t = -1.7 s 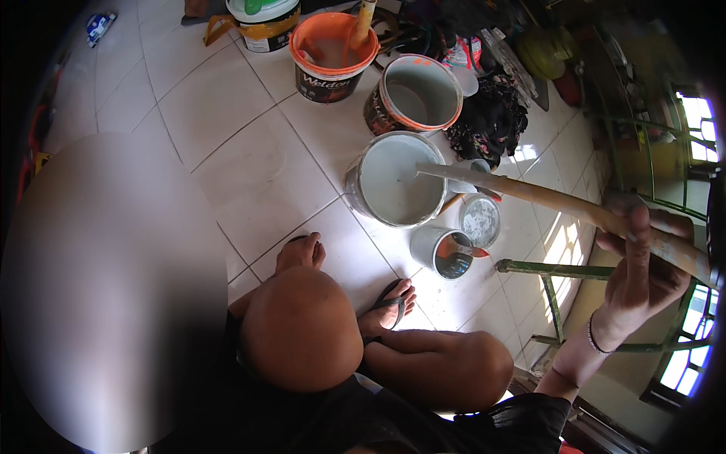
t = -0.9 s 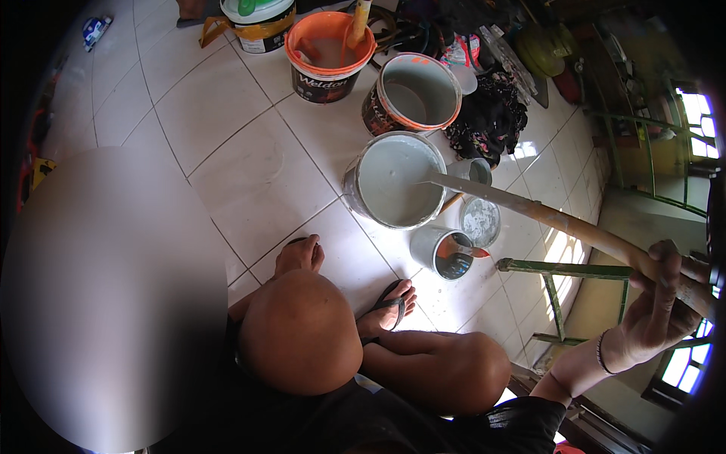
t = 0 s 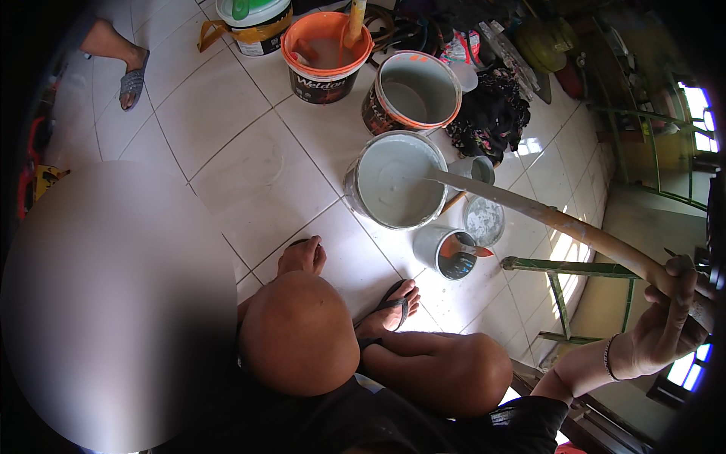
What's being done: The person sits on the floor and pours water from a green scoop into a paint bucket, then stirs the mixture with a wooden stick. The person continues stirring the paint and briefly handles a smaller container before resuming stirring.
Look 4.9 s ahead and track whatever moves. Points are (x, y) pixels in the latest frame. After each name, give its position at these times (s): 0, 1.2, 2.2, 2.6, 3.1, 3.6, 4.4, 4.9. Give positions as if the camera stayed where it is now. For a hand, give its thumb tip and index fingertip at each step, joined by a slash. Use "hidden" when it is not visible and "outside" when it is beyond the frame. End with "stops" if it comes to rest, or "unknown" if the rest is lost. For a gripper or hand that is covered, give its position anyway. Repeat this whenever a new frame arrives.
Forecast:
long wooden stirring stick: (567, 225) (559, 216) (533, 53) (497, 44) (460, 50) (480, 52) (471, 70) (471, 70)
left hand: (320, 250)/(317, 240) (316, 245)/(314, 237) (315, 247)/(313, 238) (319, 246)/(318, 237) (315, 243)/(313, 236) (316, 241)/(317, 234) (308, 240)/(306, 231) (310, 242)/(307, 231)
right hand: (701, 280)/(693, 267) (592, 226)/(601, 227) (536, 50)/(540, 45) (489, 41)/(492, 43) (465, 36)/(470, 35) (475, 47)/(479, 47) (490, 238)/(486, 247) (487, 238)/(482, 242)

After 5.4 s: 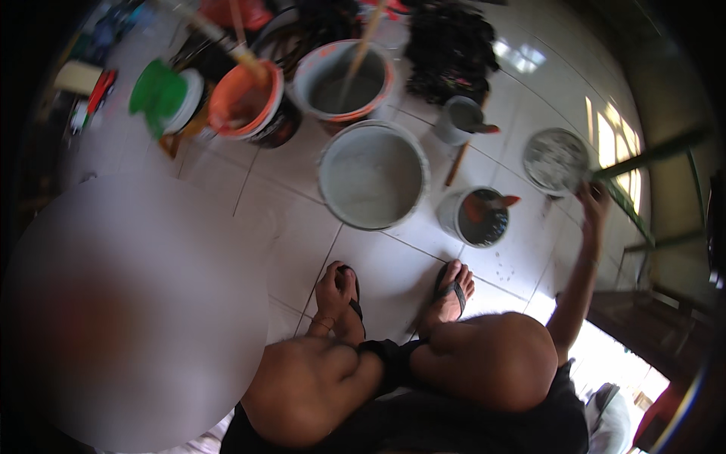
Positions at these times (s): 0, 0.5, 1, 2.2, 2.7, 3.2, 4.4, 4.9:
round white bucket lid: (556, 161) (395, 140) (368, 170) (381, 193) stops
small grey paint cup: (458, 120) (458, 120) (458, 120) (458, 120) (469, 122) (464, 122) (350, 153) (362, 164)
wide grey-coated paintbrush with red handle tip: (480, 127) (480, 127) (480, 127) (481, 121) (485, 116) (485, 114) (398, 116) (389, 144)
left hand: (347, 273)/(341, 263) (288, 222)/(280, 213) (351, 194)/(342, 168) (418, 152)/(418, 110) (455, 146)/(466, 81) (449, 137)/(473, 94) (374, 178)/(338, 75) (389, 188)/(346, 99)
right hand: (582, 179)/(582, 182) (458, 202)/(447, 193) (402, 230)/(392, 223) (488, 118)/(491, 117) (497, 118)/(499, 116) (494, 119)/(498, 115) (415, 107)/(417, 82) (411, 141)/(400, 120)

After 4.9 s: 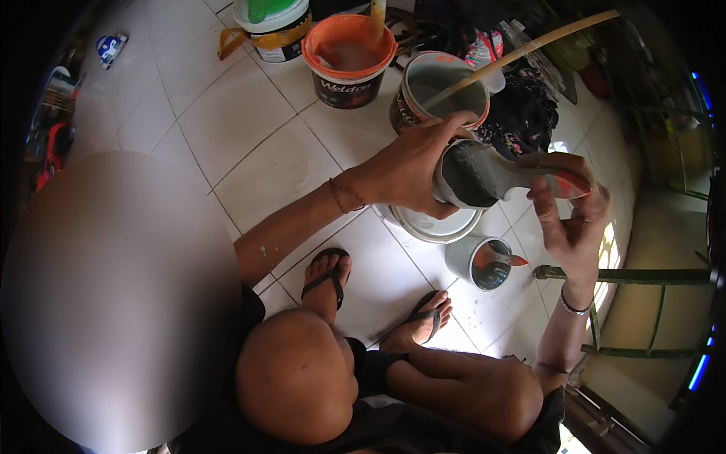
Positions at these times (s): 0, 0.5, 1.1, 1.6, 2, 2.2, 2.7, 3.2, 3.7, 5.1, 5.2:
wide grey-coated paintbrush with red handle tip: (516, 175) (509, 168) (485, 180) (514, 175) (515, 171) (519, 170) (514, 172) (519, 167) (523, 161) stops
left hand: (458, 203)/(476, 115) (467, 210)/(476, 142) (466, 210)/(478, 148) (468, 215)/(473, 139) (470, 212)/(466, 132) (468, 209)/(461, 134) (474, 208)/(457, 135) (454, 217)/(456, 128) (325, 55)/(327, 53) (326, 33)/(320, 30) (328, 36)/(325, 25)
right hand: (531, 182)/(537, 165) (509, 181)/(521, 161) (492, 214)/(498, 190) (541, 184)/(558, 167) (560, 152)/(541, 149) (569, 148)/(526, 161) (566, 148)/(527, 161) (579, 154)/(547, 154) (590, 174)/(542, 173) stops

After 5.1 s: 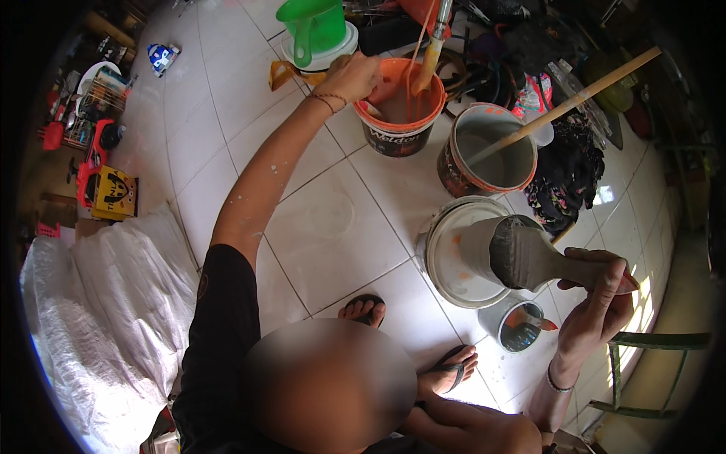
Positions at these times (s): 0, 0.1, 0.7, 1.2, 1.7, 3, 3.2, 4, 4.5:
wide grey-coated paintbrush with red handle tip: (559, 264) (558, 264) (559, 264) (560, 265) (562, 267) (570, 270) (572, 264) (581, 260) (583, 243)
pale-bristled paintbrush with red handle tip: (370, 106) (369, 108) (371, 79) (369, 81) hidden (381, 87) (379, 92) (379, 80) (363, 85)
left hand: (377, 75)/(371, 72) (379, 78)/(376, 67) (383, 63)/(373, 57) (382, 57)/(367, 50) (391, 62)/(387, 58) (379, 61)/(386, 57) (377, 65)/(385, 62) (367, 44)/(364, 40) (313, 67)/(315, 69)
right hand: (624, 268)/(582, 255) (623, 266)/(582, 253) (620, 269)/(590, 253) (626, 270)/(586, 255) (624, 274)/(588, 253) (633, 277)/(600, 263) (644, 277)/(608, 259) (649, 270)/(625, 257) (619, 269)/(606, 261)

